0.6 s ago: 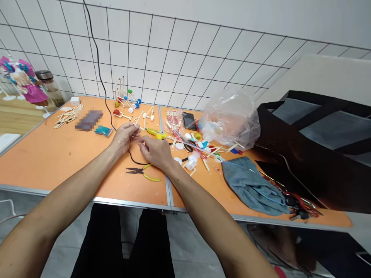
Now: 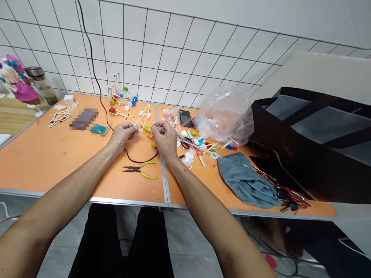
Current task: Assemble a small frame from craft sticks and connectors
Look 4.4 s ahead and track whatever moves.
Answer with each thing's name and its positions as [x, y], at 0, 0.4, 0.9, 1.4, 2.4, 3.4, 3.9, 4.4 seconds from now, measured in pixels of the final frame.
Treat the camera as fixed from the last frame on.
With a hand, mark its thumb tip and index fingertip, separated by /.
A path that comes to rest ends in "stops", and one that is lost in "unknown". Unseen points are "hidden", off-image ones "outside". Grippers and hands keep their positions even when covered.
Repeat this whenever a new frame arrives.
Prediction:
left hand: [139, 126]/[134, 129] [139, 126]/[136, 130] [135, 130]/[138, 132] [136, 130]/[138, 135] [136, 125]/[132, 125] [143, 124]/[139, 127] [146, 133]/[142, 133] [144, 132]/[141, 132]
right hand: [152, 126]/[152, 128] [149, 129]/[146, 129] [141, 128]/[141, 130] [142, 129]/[142, 132] [154, 126]/[153, 129] [151, 127]/[152, 129] [147, 127]/[148, 131] [147, 126]/[148, 131]

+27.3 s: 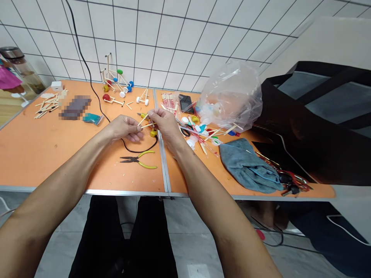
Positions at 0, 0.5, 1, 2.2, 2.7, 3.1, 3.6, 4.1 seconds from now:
right hand: [143, 109]/[148, 117] [143, 110]/[148, 118] [144, 112]/[148, 119] [146, 106]/[147, 117] [144, 109]/[148, 118] [144, 109]/[147, 117] [153, 99]/[151, 110] [149, 102]/[149, 107]

